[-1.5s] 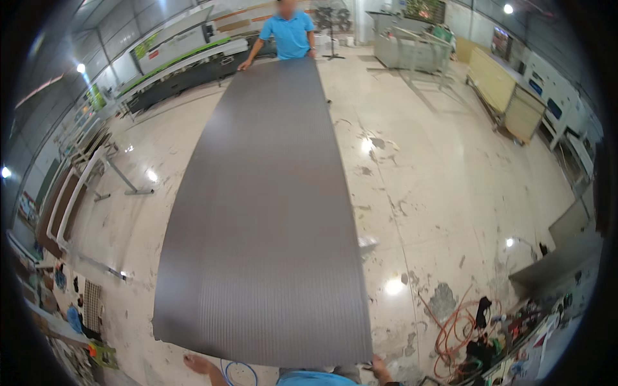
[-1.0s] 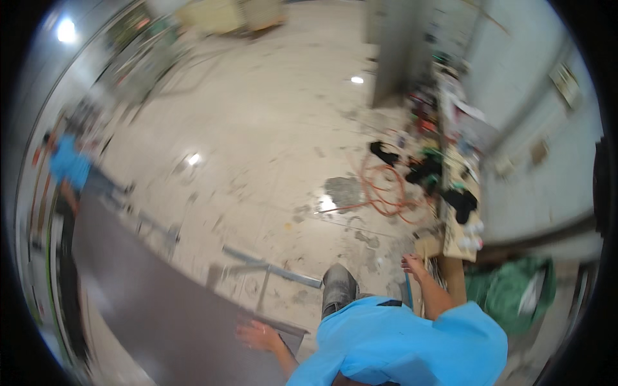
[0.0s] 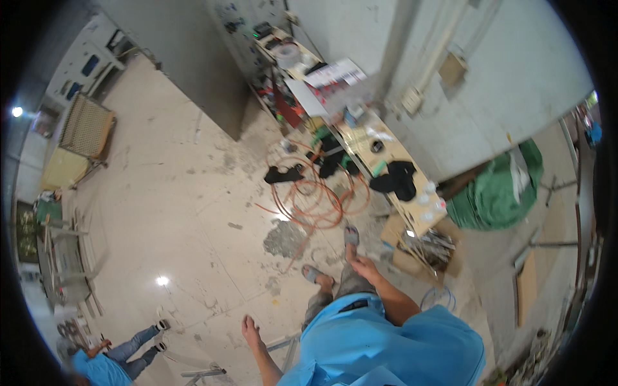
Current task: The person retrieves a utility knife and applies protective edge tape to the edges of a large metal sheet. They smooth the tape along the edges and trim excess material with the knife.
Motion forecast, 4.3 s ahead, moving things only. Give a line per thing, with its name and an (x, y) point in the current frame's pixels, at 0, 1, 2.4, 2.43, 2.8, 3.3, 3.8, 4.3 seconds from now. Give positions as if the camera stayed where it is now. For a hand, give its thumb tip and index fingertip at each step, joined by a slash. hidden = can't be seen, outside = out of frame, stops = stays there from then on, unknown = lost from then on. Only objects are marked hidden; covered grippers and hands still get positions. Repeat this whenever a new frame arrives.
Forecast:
left hand: (249, 318)/(247, 315) (271, 294)/(281, 296) (126, 196)/(131, 199) (126, 195)/(131, 198) (128, 183)/(133, 185) (127, 168)/(129, 172) (151, 122)/(155, 123) (156, 142)/(159, 143)
right hand: (351, 263)/(352, 263) (261, 206)/(269, 210) (166, 186)/(170, 193) (164, 188)/(169, 195) (147, 193)/(152, 199) (157, 111)/(158, 115) (153, 139)/(155, 145) (148, 174)/(151, 181)

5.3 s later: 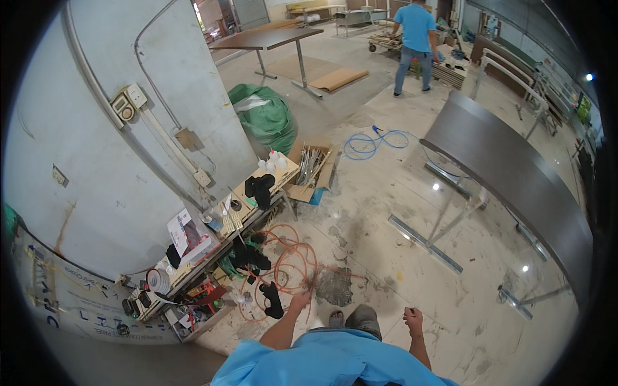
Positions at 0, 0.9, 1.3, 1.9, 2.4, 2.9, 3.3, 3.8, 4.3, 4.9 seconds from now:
left hand: (311, 294)/(311, 297) (346, 156)/(344, 163) (350, 97)/(349, 102) (369, 93)/(368, 96) (364, 61)/(363, 64) (382, 65)/(379, 67) (389, 60)/(387, 62) (412, 52)/(411, 54) (425, 54)/(424, 56) (432, 53)/(431, 55)
right hand: (406, 308)/(405, 312) (435, 122)/(446, 123) (427, 113)/(438, 110) (409, 76)/(412, 79) (399, 73)/(400, 77) (402, 61)/(403, 65) (415, 69)/(414, 71) (422, 63)/(421, 65) (451, 67)/(450, 68) (446, 59)/(446, 60)

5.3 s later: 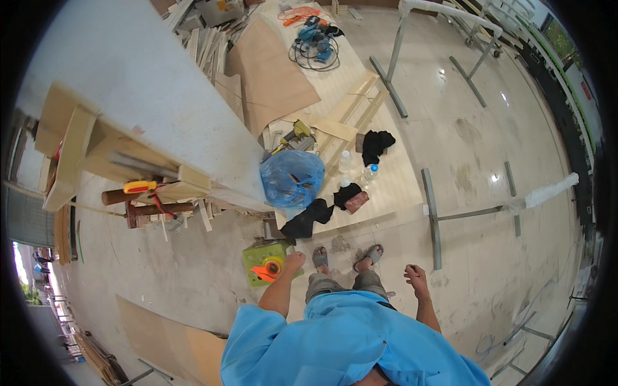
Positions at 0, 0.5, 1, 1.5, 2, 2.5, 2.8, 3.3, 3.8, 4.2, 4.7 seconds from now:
flat metal knife blade: hidden hidden hidden hidden (70, 172) (70, 172) (71, 169) (74, 164) (70, 162) (39, 139) (397, 335)
left hand: (306, 256)/(304, 255) (346, 252)/(345, 253) (206, 240)/(206, 235) (152, 212)/(150, 207) (119, 216)/(116, 211) (45, 198)/(42, 189) (60, 179)/(61, 167) (67, 174)/(64, 164) (60, 172)/(61, 164) (34, 163)/(40, 156) (390, 339)/(397, 330)
right hand: (407, 268)/(406, 268) (435, 245)/(433, 249) (399, 219)/(399, 223) (363, 218)/(366, 221) (362, 228)/(365, 232) (355, 220)/(356, 223) (355, 223)/(356, 227) (361, 230)/(362, 234) (365, 238)/(366, 241) (381, 251)/(380, 255) (408, 365)/(417, 351)

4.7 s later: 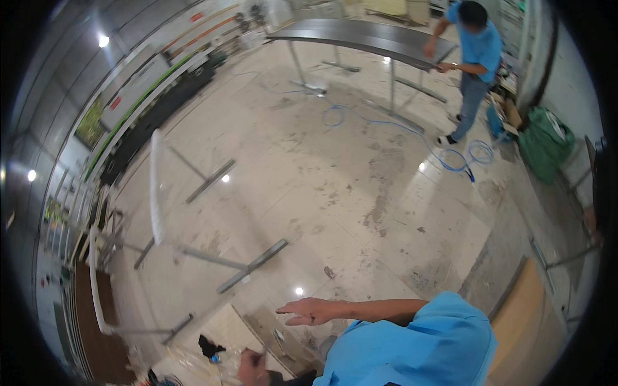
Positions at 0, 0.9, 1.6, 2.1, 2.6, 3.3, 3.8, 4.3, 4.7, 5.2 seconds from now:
flat metal knife blade: (266, 349) (432, 172) (408, 113) (385, 105) (417, 94) (422, 83) (427, 79) hidden hidden hidden
left hand: (264, 360)/(256, 356) (373, 118)/(372, 115) (373, 78)/(375, 76) (398, 60)/(401, 59) (411, 67)/(417, 67) (416, 66)/(421, 66) (415, 65)/(418, 66) stops
right hand: (288, 323)/(281, 313) (431, 172)/(429, 172) (408, 112)/(406, 112) (385, 104)/(384, 103) (414, 93)/(415, 93) (419, 80)/(421, 81) (426, 75)/(428, 78) (429, 71)/(431, 73) stops

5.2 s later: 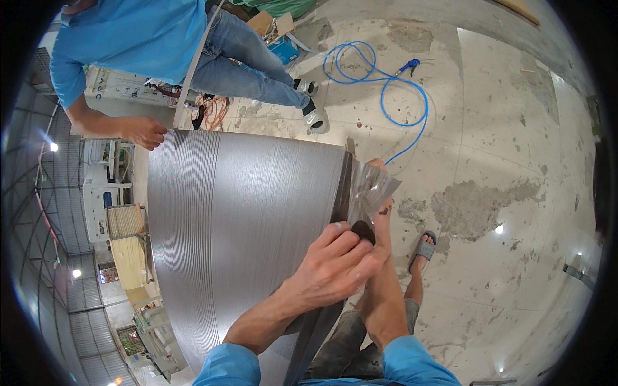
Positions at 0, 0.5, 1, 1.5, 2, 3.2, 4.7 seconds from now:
left hand: (363, 262)/(373, 255) (365, 260)/(376, 253) (369, 262)/(373, 254) (371, 260)/(373, 254) (367, 260)/(375, 250) (363, 270)/(366, 267) (270, 328)/(268, 318)
right hand: (353, 180)/(366, 179) (357, 182)/(367, 188) (363, 186)/(370, 189) (361, 196)/(366, 196) (360, 199)/(365, 197) (356, 207)/(357, 199) (329, 249)/(315, 247)

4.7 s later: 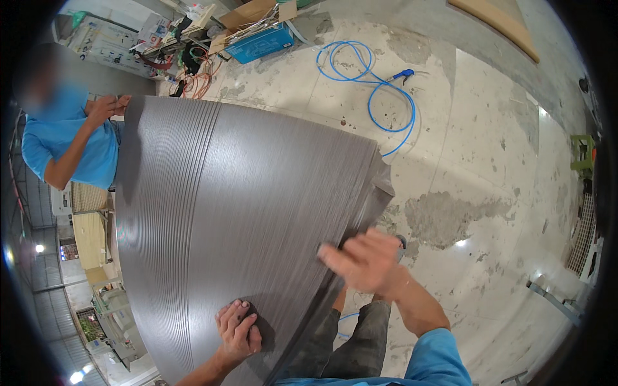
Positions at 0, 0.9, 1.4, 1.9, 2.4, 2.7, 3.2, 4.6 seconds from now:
flat metal knife blade: (323, 252) (342, 220) (364, 154) (381, 130) (351, 263) (348, 236) (322, 259) (259, 381)
left hand: (254, 326)/(252, 316) (254, 327)/(252, 317) (253, 327)/(252, 318) (253, 326)/(252, 316) (258, 331)/(256, 318) (257, 332)/(254, 319) (209, 352)/(202, 346) outside
right hand: (337, 245)/(326, 242) (346, 216)/(334, 209) (367, 168)/(359, 159) (380, 141)/(377, 127) (325, 272)/(319, 263) (346, 259)/(344, 252) (331, 276)/(320, 272) (267, 382)/(260, 381)

